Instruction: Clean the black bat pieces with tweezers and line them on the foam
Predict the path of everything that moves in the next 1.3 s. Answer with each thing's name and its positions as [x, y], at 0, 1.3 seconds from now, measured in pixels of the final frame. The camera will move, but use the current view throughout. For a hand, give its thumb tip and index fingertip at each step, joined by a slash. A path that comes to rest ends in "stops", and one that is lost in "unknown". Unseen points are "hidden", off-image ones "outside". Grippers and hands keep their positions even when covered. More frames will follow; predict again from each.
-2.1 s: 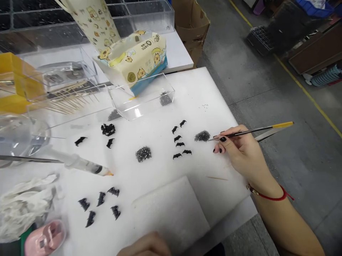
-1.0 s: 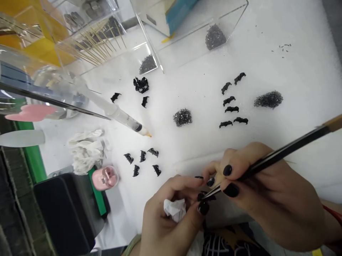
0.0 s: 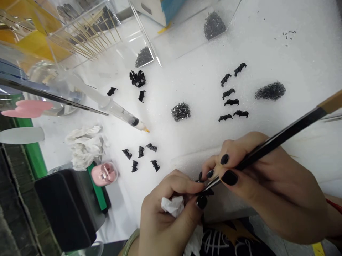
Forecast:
metal tweezers with yellow end: [273, 144] [270, 134]

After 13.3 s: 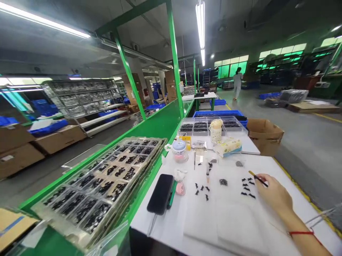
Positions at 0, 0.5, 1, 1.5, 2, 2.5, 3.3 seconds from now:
metal tweezers with yellow end: [259, 179] [256, 179] [269, 185] [297, 187] [295, 184] [300, 181] [310, 209]
black bat piece: [196, 186] [196, 186] [196, 186] [193, 190] [190, 194] hidden hidden
small crumpled white tissue: hidden hidden hidden hidden [186, 190] [232, 206] [232, 211]
right hand: [252, 179]/[255, 176] [253, 176]/[256, 173] [260, 178]/[262, 177] [283, 171]/[270, 181] [266, 175]/[268, 175] [272, 180]/[272, 179] [281, 202]/[286, 198]

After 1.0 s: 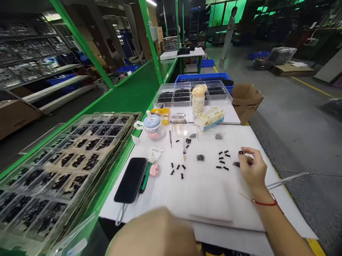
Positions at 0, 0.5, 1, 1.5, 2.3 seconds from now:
metal tweezers with yellow end: [247, 158] [278, 163] [274, 158] [281, 155] [281, 180]
black bat piece: [172, 165] [170, 169] [169, 172] hidden hidden
small crumpled white tissue: hidden hidden [164, 169] [208, 188] [207, 191]
left hand: [187, 226]/[194, 229] [169, 168]/[169, 167] [168, 168]/[168, 166] [226, 197]/[222, 196] [221, 199]/[228, 198]
right hand: [240, 151]/[242, 150] [267, 147]/[249, 156] [247, 150]/[248, 149] [252, 154]/[252, 153] [255, 172]/[260, 170]

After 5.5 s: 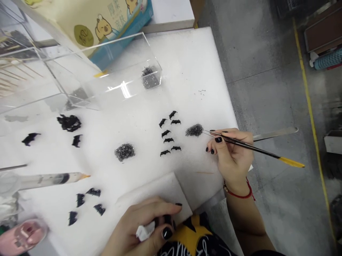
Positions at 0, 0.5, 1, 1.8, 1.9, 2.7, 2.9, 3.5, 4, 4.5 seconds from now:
metal tweezers with yellow end: [254, 148] [253, 151] [254, 150] [254, 149] [253, 149] [213, 192] [199, 208] [196, 199] [198, 199] [197, 189]
small crumpled white tissue: [145, 231] [145, 230] [145, 231] [145, 231] [145, 231] [115, 228] [116, 225] [117, 221] stops
left hand: [171, 220]/[183, 208] [172, 222]/[183, 209] [171, 219]/[182, 209] [175, 219]/[182, 209] [174, 219]/[182, 208] [148, 207]/[145, 203] [147, 204]/[142, 203] [146, 204]/[138, 206] [146, 204]/[138, 206] [146, 208]/[138, 209]

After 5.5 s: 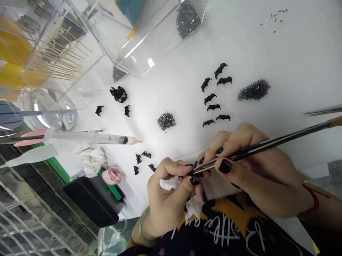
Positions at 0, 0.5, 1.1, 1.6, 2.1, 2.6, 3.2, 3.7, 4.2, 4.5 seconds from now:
metal tweezers with yellow end: [267, 145] [268, 141] [218, 141] [204, 130] [203, 133] [206, 135] [200, 135] [204, 135] [219, 124] [236, 119]
black bat piece: [192, 173] [197, 171] hidden hidden hidden hidden hidden hidden [186, 165] [186, 165]
small crumpled white tissue: [170, 183] [173, 182] [188, 209] [198, 193] [200, 192] [197, 191] [196, 192] [196, 190] [167, 179] [164, 179]
left hand: [193, 174]/[189, 174] [199, 172]/[192, 174] [206, 215]/[202, 211] [209, 204]/[208, 192] [210, 201]/[210, 188] [208, 200]/[205, 191] [205, 201]/[206, 189] [205, 197]/[205, 187] [184, 167]/[184, 163] [185, 166]/[183, 161]
right hand: [217, 167]/[231, 165] [221, 159]/[225, 158] [180, 141]/[173, 138] [180, 135]/[176, 131] [181, 136]/[172, 134] [183, 137]/[175, 136] [183, 137]/[174, 138] [184, 139]/[176, 137] [203, 148]/[196, 145] [206, 151]/[199, 148]

